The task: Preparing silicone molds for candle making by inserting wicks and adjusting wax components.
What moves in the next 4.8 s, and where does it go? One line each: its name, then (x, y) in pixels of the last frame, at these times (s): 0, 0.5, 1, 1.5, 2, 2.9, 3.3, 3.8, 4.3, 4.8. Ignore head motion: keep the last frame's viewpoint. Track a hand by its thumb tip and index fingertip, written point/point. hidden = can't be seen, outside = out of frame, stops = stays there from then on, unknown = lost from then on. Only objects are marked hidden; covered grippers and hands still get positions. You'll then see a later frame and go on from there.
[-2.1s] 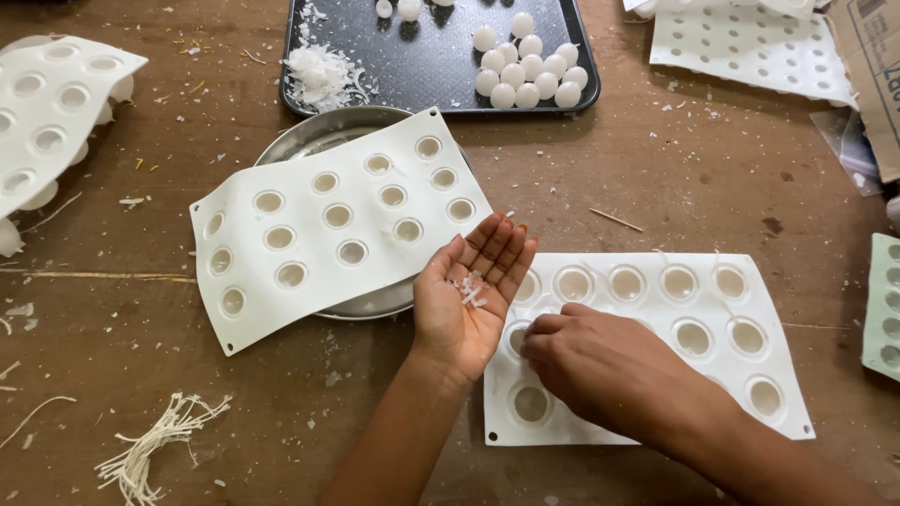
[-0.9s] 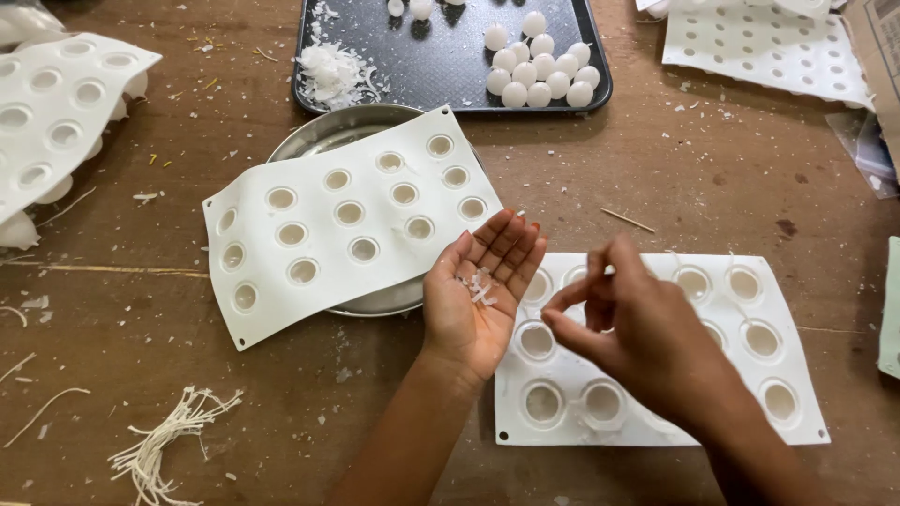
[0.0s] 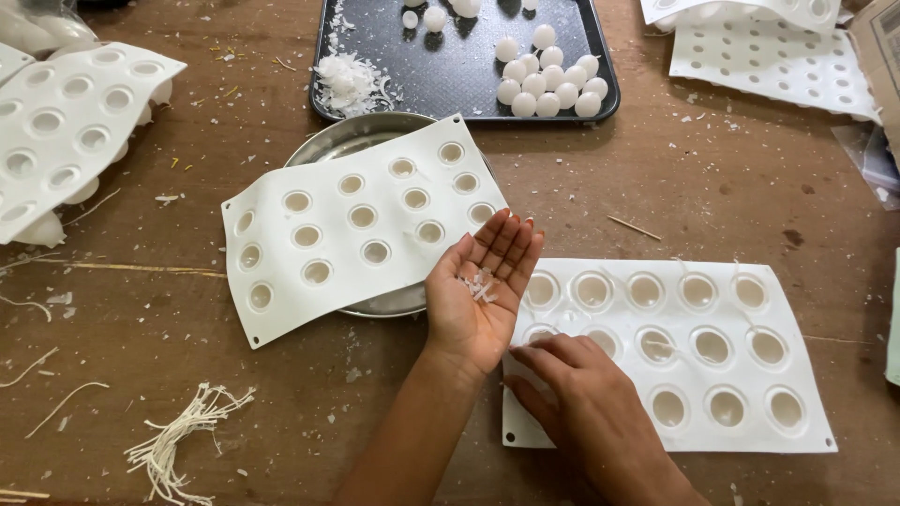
handful of small white wax flakes: (478, 285) (480, 286) (499, 297) (474, 289) (476, 288) (523, 316) (483, 295) (503, 308) (507, 309) hidden
left hand: (469, 239)/(506, 217) (470, 238)/(507, 216) (493, 246)/(533, 226) (464, 241)/(497, 217) (469, 240)/(499, 218) (522, 268)/(563, 259) (477, 246)/(513, 229) (499, 261)/(536, 249) (503, 261)/(540, 249) (430, 230)/(426, 261)
right hand: (514, 385)/(517, 347) (539, 358)/(538, 334) (573, 323)/(565, 292) (499, 414)/(504, 371) (524, 392)/(522, 378) (671, 356)/(659, 334) (683, 386)/(688, 377) (709, 378)/(704, 352) (660, 243)/(660, 236) (696, 285)/(704, 283)

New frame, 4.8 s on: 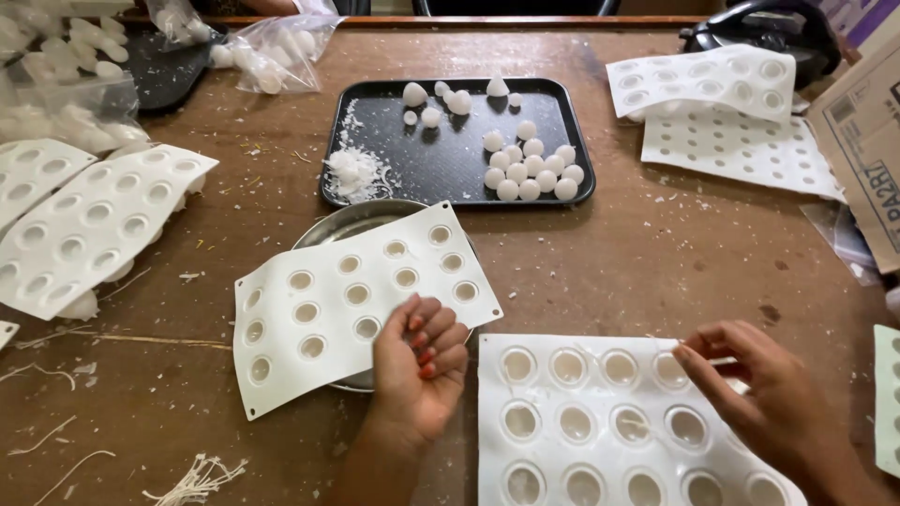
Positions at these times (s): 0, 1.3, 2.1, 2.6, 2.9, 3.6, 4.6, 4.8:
wooden toothpick: hidden (713, 337) (688, 409) (679, 436) (652, 474) (621, 482) (624, 477) (608, 454)
right hand: (678, 356)/(687, 353) (698, 362)/(703, 352) (703, 440)/(704, 416) (695, 469)/(692, 442) (665, 500)/(665, 475) outside/(644, 501) outside/(645, 490) (633, 472)/(641, 470)

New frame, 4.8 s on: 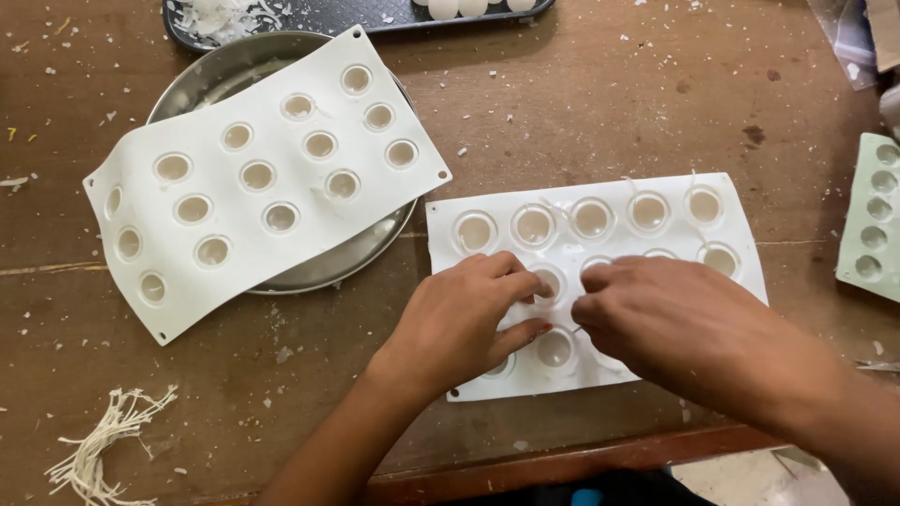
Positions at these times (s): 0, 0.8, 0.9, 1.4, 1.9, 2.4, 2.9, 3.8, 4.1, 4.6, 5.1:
wooden toothpick: (578, 327) (575, 326) (576, 329) (583, 335) (589, 341) (593, 346) (596, 352) (603, 353) (601, 350) (595, 354) (590, 365)
left hand: (547, 334)/(543, 296) (540, 389)/(540, 296) (540, 391)/(539, 299) (543, 391)/(544, 297) (554, 394)/(545, 304) (552, 396)/(543, 304) (554, 396)/(544, 305) (556, 399)/(544, 310) (555, 389)/(543, 306) stops
right hand: (602, 338)/(610, 333) (598, 325)/(574, 314) (593, 338)/(579, 326) (623, 363)/(598, 337) (615, 369)/(606, 351) (614, 361)/(620, 357) (617, 371)/(632, 369) (620, 371)/(604, 340) (656, 384)/(606, 343) (631, 381)/(601, 352) (628, 399)/(595, 353)

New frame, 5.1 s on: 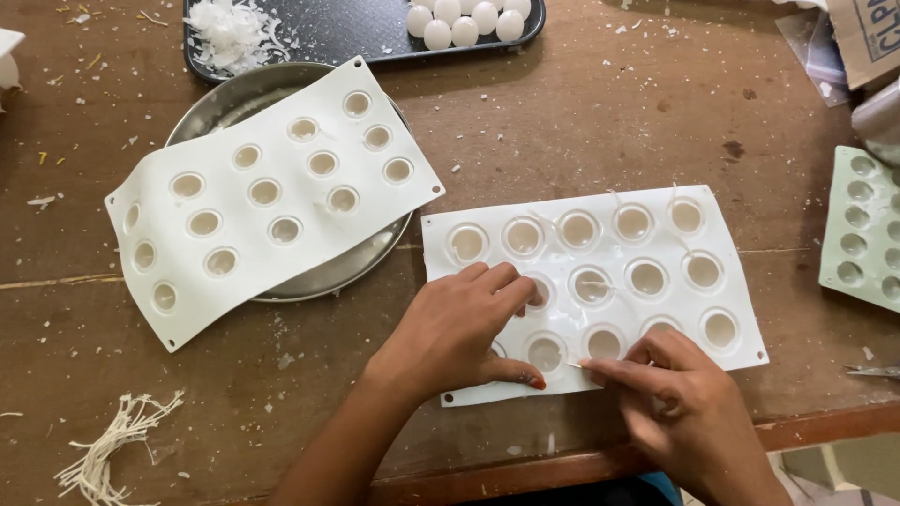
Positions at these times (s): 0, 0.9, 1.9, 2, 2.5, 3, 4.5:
wooden toothpick: (582, 365) (613, 354) (629, 323) (630, 325) (589, 347) (576, 357) hidden
left hand: (541, 390)/(529, 305) (550, 477)/(546, 448) (244, 19)/(262, 6) (248, 39)/(252, 16) (550, 356)/(559, 278) (525, 385)/(546, 285) (515, 384)/(538, 295)
right hand: (621, 399)/(586, 353) (656, 369)/(621, 349) (655, 345)/(641, 318) (650, 342)/(637, 316) (609, 363)/(602, 336) (583, 373)/(585, 343) (566, 320)/(538, 319)

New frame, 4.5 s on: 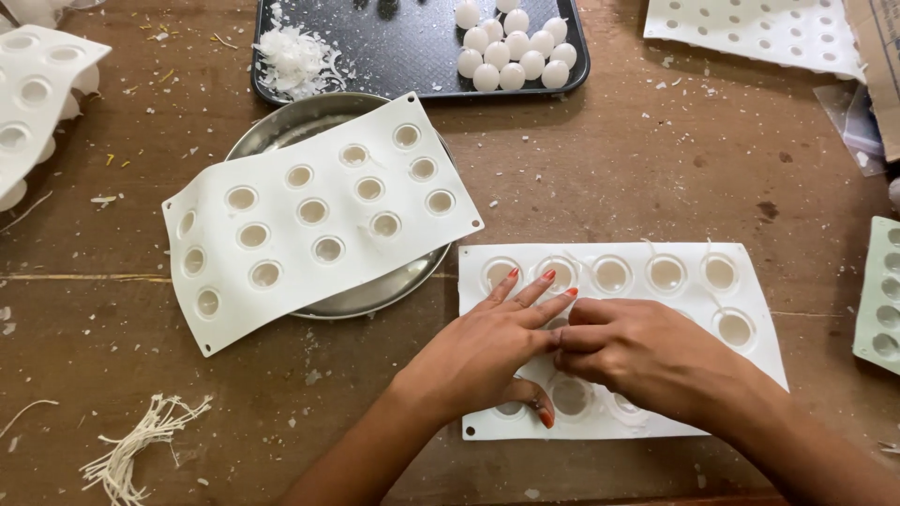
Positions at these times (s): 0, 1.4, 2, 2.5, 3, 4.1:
wooden toothpick: hidden hidden (591, 383) (609, 395) (604, 391) hidden
left hand: (539, 424)/(567, 335) (544, 437)/(519, 352) (544, 439)/(569, 300) (554, 435)/(574, 297) (550, 441)/(571, 300) (555, 433)/(572, 303)
right hand: (595, 362)/(566, 358) (578, 372)/(554, 373) (634, 386)/(587, 368) (662, 397)/(623, 379) (636, 391)/(610, 380) (616, 420)/(606, 409)

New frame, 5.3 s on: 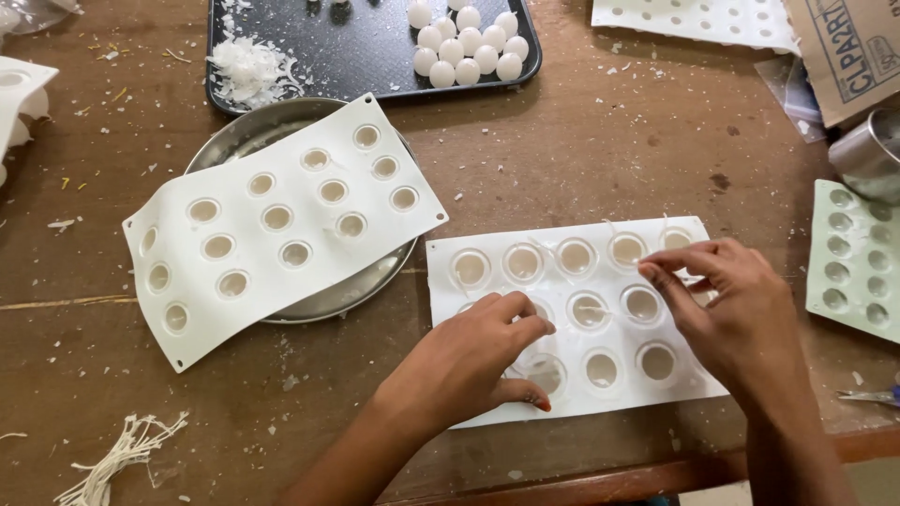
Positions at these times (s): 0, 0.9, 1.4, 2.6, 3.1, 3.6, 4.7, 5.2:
left hand: (548, 404)/(546, 334) (501, 317)/(503, 297) (507, 283)/(525, 271) (475, 265)/(510, 267) (472, 264)/(500, 270) (479, 268)/(519, 272) (483, 270)/(527, 272) (459, 254)/(499, 253)
right hand: (649, 277)/(653, 264) (569, 395)/(507, 355) (564, 388)/(518, 353) (546, 322)/(535, 295) (532, 373)/(540, 342) (565, 358)/(557, 331) (588, 401)/(592, 370) (617, 365)/(615, 344)

